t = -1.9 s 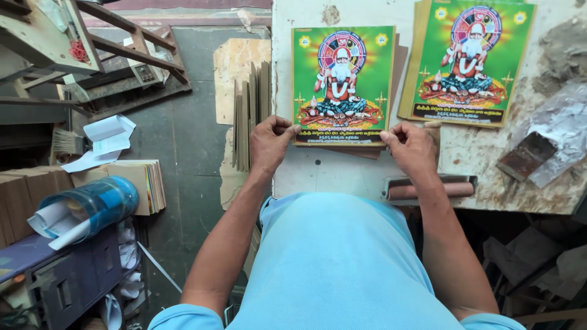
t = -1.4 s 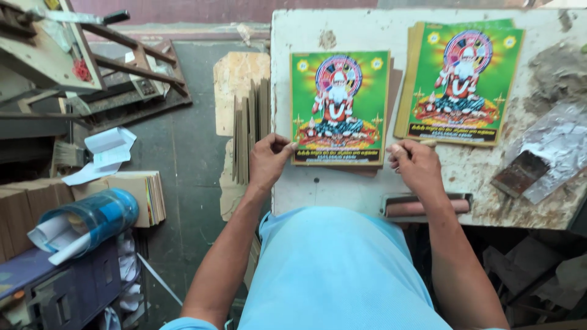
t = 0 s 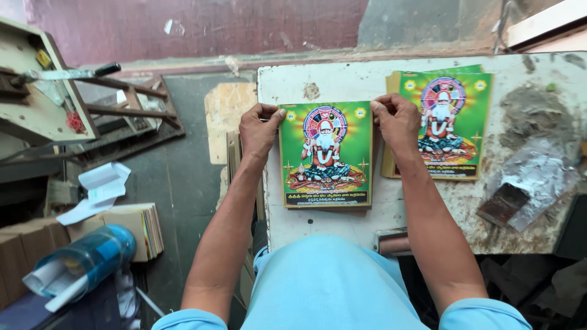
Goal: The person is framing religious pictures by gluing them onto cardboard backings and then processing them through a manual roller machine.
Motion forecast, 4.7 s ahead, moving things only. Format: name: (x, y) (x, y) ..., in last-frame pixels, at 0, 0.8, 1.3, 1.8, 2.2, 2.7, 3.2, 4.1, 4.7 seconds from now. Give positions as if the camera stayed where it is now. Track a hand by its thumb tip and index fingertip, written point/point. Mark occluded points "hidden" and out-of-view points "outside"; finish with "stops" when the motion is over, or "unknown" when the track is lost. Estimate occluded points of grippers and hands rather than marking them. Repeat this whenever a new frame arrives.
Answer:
green religious picture on cardboard backing: (326, 154) (329, 153) (333, 159) (330, 144) (330, 144) (327, 165) (327, 129) (340, 153) (345, 176)
hand roller with wooden handle: (396, 242) (417, 242) (431, 266) (364, 200) (377, 96) (369, 240) (371, 165) (366, 228) (350, 125)
left hand: (284, 112)/(279, 111) (294, 201)/(282, 188) (294, 200)/(283, 187) (299, 191)/(281, 177) (299, 191)/(283, 178) (291, 206)/(279, 192) (300, 187)/(288, 174) (302, 204)/(296, 192) (315, 228)/(295, 207)
right hand: (374, 106)/(378, 105) (426, 225)/(444, 226) (436, 232)/(439, 238) (378, 169)/(382, 174) (399, 65)/(407, 73) (370, 204)/(374, 213) (357, 140)/(360, 146) (344, 209)/(349, 211) (352, 93)/(354, 96)

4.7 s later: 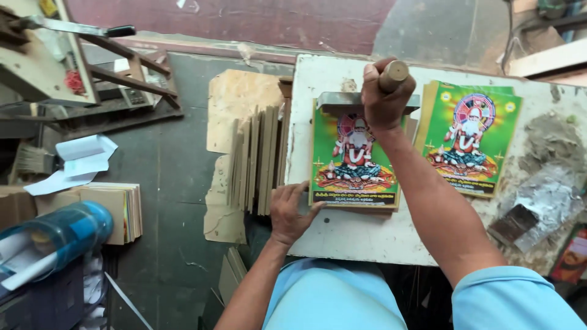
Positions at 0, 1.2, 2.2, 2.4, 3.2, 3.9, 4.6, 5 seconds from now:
green religious picture on cardboard backing: (356, 154) (359, 155) (353, 160) (352, 156) (350, 165) (367, 152) (353, 270) outside
hand roller with wooden handle: (371, 100) (342, 175) (431, 107) (411, 118) (388, 235) (449, 250) (414, 273) (431, 274)
left hand: (323, 203)/(306, 180) (356, 233)/(353, 205) (350, 223)/(355, 205) (351, 220)/(358, 204) (332, 222)/(329, 201) (339, 185)/(329, 184) (337, 315)/(333, 304) outside
right hand: (372, 76)/(372, 80) (329, 139)/(335, 146) (469, 76)/(461, 83) (455, 78)/(448, 82) (392, 203)/(385, 202) (436, 260)/(442, 252) (425, 253)/(416, 243) (401, 315)/(385, 310)

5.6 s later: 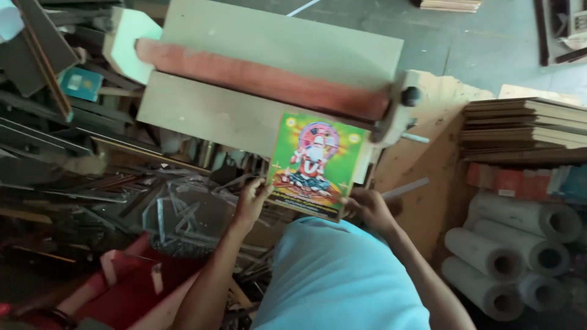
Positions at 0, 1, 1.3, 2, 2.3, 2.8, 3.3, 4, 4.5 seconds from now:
green religious picture on cardboard backing: (315, 165) (304, 165) (322, 149) (315, 151) (316, 156) (305, 151) (314, 153) (311, 173) (290, 126)
long pink machine roller: (261, 80) (261, 80) (261, 80) (278, 82) (290, 81) (262, 87) (251, 113) (253, 148) (200, 140)
metal machine crank handle: (415, 138) (415, 138) (446, 196) (442, 165) (465, 169) hidden hidden hidden hidden
left hand: (270, 187)/(272, 187) (267, 167)/(262, 172) (280, 163)/(271, 171) (282, 120)/(281, 87) (288, 116)/(293, 81) (270, 119)/(284, 80) (266, 136)/(267, 93) (256, 137)/(254, 125) (219, 120)/(211, 116)
right hand: (343, 201)/(340, 203) (428, 182)/(422, 181) (423, 180)/(416, 192) (419, 181)/(427, 174) (432, 184)/(440, 179) (449, 167)/(451, 164) (491, 101)/(485, 108) (452, 159)/(450, 175) (399, 210)/(406, 219)

